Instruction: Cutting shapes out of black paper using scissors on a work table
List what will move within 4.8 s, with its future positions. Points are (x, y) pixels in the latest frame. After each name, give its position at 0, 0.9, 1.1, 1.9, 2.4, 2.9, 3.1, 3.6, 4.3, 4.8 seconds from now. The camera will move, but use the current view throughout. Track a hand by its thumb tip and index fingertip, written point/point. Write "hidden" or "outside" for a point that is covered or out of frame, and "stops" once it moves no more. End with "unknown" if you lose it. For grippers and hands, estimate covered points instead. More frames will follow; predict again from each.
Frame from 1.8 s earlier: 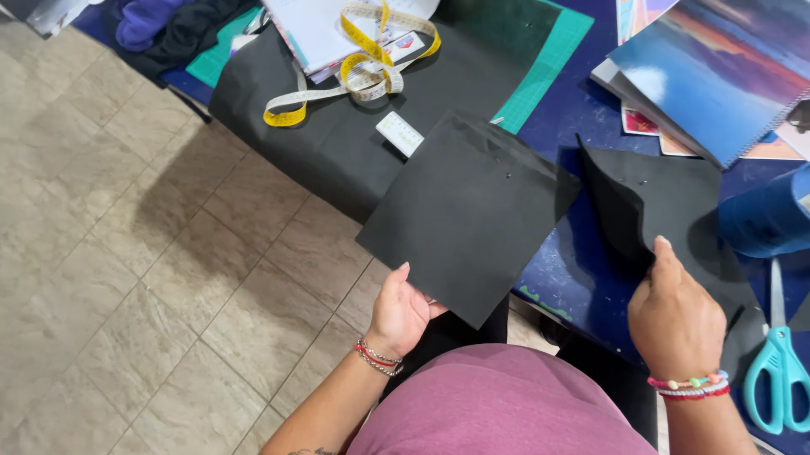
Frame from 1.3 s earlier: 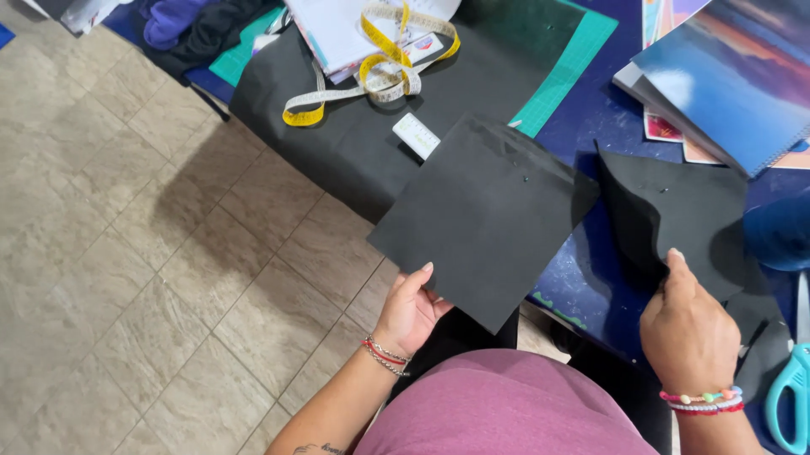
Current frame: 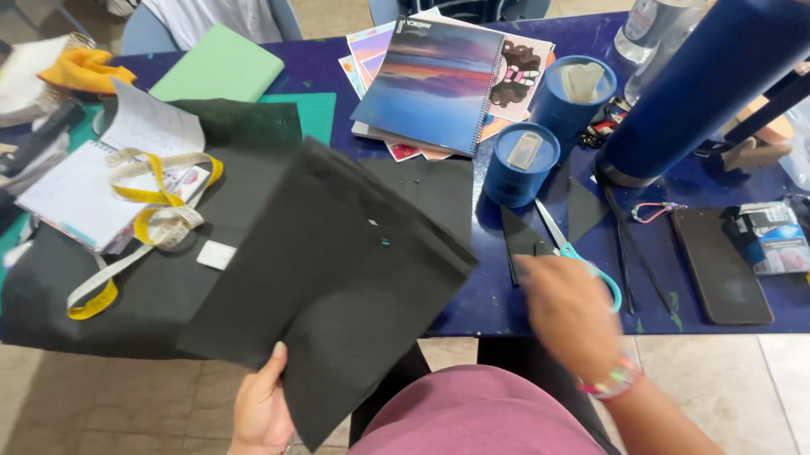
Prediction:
pinned square black paper stack: (329, 288) (366, 295) (360, 291) (382, 292) (394, 305) (402, 306) (399, 310) (383, 312) (391, 304) (391, 301)
turquoise-handled scissors: (570, 255) (605, 287) (552, 317) (463, 232) (497, 272) (579, 388) (557, 397) (530, 414) (516, 411) (501, 395)
left hand: (279, 347)/(300, 338) (307, 345)/(318, 321) (307, 341)/(318, 325) (281, 336)/(280, 309) (432, 412)/(472, 380) (454, 352)/(459, 367) (456, 347)/(467, 361) (410, 350)/(433, 346) (459, 344)/(458, 346) (473, 347)/(473, 359)
right hand: (536, 291)/(517, 266) (604, 332)/(600, 301) (560, 360)/(523, 317) (456, 285)/(454, 254) (469, 305)/(478, 295) (569, 414)/(549, 380) (555, 423)/(531, 397) (527, 435)/(503, 424) (510, 433)/(488, 417) (492, 416)/(482, 408)

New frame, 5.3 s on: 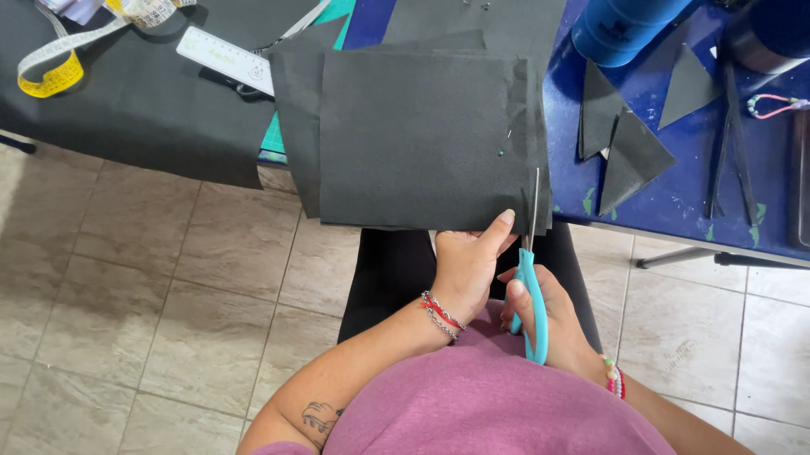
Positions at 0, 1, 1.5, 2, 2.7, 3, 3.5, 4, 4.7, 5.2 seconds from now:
pinned square black paper stack: (420, 139) (422, 144) (429, 148) (424, 149) (426, 151) (429, 151) (430, 157) (427, 157) (428, 159) (434, 162)
turquoise-handled scissors: (528, 265) (529, 269) (533, 259) (531, 259) (523, 268) (524, 268) (532, 262) (534, 261) (537, 249) (533, 236)
left hand: (511, 213)/(512, 220) (514, 221)/(506, 216) (521, 226)/(512, 221) (520, 225)/(513, 226) (510, 225)/(537, 242) (509, 220)/(551, 243) (520, 231)/(549, 277) (517, 229)/(533, 298) (535, 227)/(540, 284) (521, 239)/(530, 278)
right hand: (512, 283)/(503, 281) (513, 282)/(510, 292) (514, 270)/(514, 282) (515, 273)/(518, 286) (503, 281)/(511, 285) (509, 284)/(514, 288) (510, 271)/(515, 281) (514, 273)/(522, 284) (513, 259)/(526, 267) (508, 251)/(533, 257)

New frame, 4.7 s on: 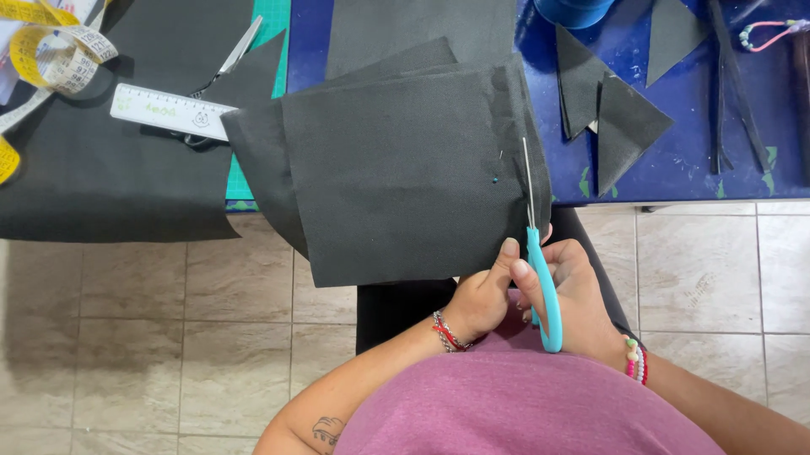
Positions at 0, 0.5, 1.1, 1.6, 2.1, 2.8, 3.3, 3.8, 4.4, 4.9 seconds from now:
pinned square black paper stack: (401, 177) (409, 175) (410, 168) (410, 166) (414, 165) (413, 167) (412, 165) (408, 166) (397, 163) (392, 165)
turquoise-handled scissors: (535, 244) (529, 233) (528, 229) (532, 216) (538, 200) (540, 185) (539, 173) (535, 160) (523, 157) (516, 159)
left hand: (529, 230)/(546, 286) (517, 241)/(534, 273) (515, 240)/(522, 279) (525, 231)/(523, 271) (523, 238)/(529, 239) (533, 232)/(534, 243) (533, 257)/(517, 270) (458, 316)/(478, 290) (499, 145)/(498, 86) (495, 145)/(496, 87)
right hand: (513, 262)/(528, 263) (505, 256)/(533, 253) (505, 247)/(533, 264) (505, 234)/(533, 257) (511, 215)/(534, 240) (514, 200)/(540, 227) (513, 186)/(538, 214) (513, 167)/(539, 201) (503, 159)/(516, 195) (491, 160)/(510, 196)

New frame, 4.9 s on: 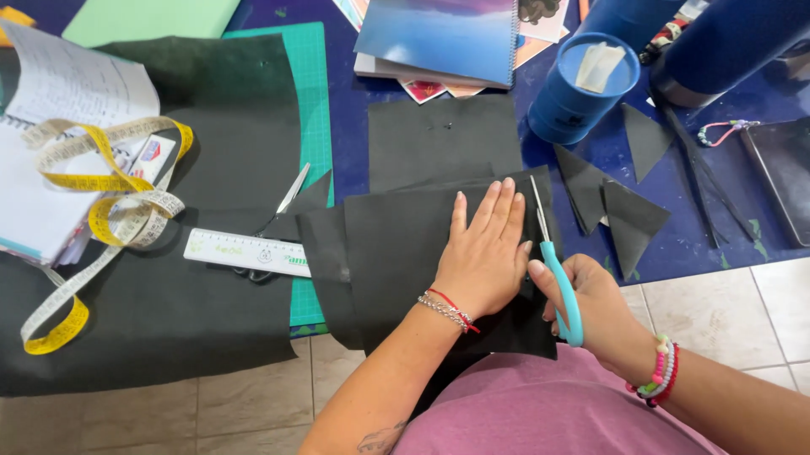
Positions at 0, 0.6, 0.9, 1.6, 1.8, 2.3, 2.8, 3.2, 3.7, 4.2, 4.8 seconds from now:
pinned square black paper stack: (437, 272) (457, 271) (459, 274) (453, 275) (448, 275) (439, 276) (438, 266) (437, 266) (386, 217) (340, 192) (482, 217)
turquoise-handled scissors: (552, 258) (497, 250) (489, 245) (543, 216) (561, 204) (692, 189) (744, 270) (746, 301) (699, 310) (702, 286) (711, 297)
narrow black paper strip: hidden hidden hidden (540, 245) (572, 243) (645, 211) (667, 233) stops
left hand: (528, 246)/(519, 198) (530, 248)/(517, 197) (527, 248)/(518, 199) (526, 249)/(514, 200) (529, 249)/(517, 202) (560, 380)/(550, 284) (531, 336)/(556, 309) (498, 340)/(505, 314) (380, 280)/(376, 236) (245, 267)/(234, 228) (425, 365)/(497, 344)
right hand: (531, 262)/(552, 289) (526, 249)/(546, 276) (526, 246)/(542, 274) (564, 243)/(593, 211) (560, 235)/(592, 201) (631, 219)/(666, 170) (658, 286)/(667, 241) (651, 317)/(652, 275) (619, 326)/(615, 282) (612, 312)/(603, 256) (629, 321)/(616, 277)

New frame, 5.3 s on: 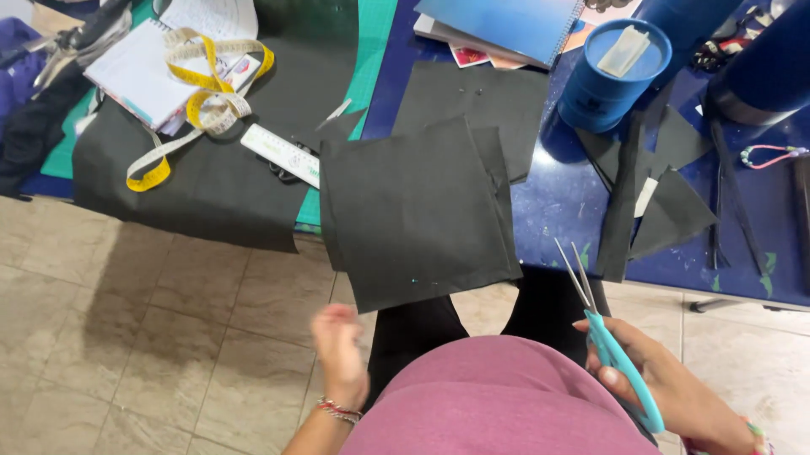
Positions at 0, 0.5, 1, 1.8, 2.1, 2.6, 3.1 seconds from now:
pinned square black paper stack: (418, 212) (419, 211) (416, 212) (418, 216) (429, 229) (422, 219) (435, 217)
turquoise-handled scissors: (600, 329) (562, 344) (570, 299) (588, 230) (595, 203) stops
pinned pentagon black paper: (478, 107) (478, 107) (478, 107) (478, 107) (474, 113) (460, 80) (450, 84)
left hand: (358, 329)/(346, 305) (477, 269)/(493, 280) (474, 265)/(482, 276) (442, 302)/(473, 309) (397, 305)/(421, 300) (361, 290)/(373, 275) (406, 284)/(423, 271)
right hand: (603, 371)/(576, 328) (577, 355)/(557, 326) (581, 327)/(583, 284) (507, 107)/(502, 99) (467, 99)/(486, 71) (477, 39)/(483, 16) (498, 107)/(496, 76)

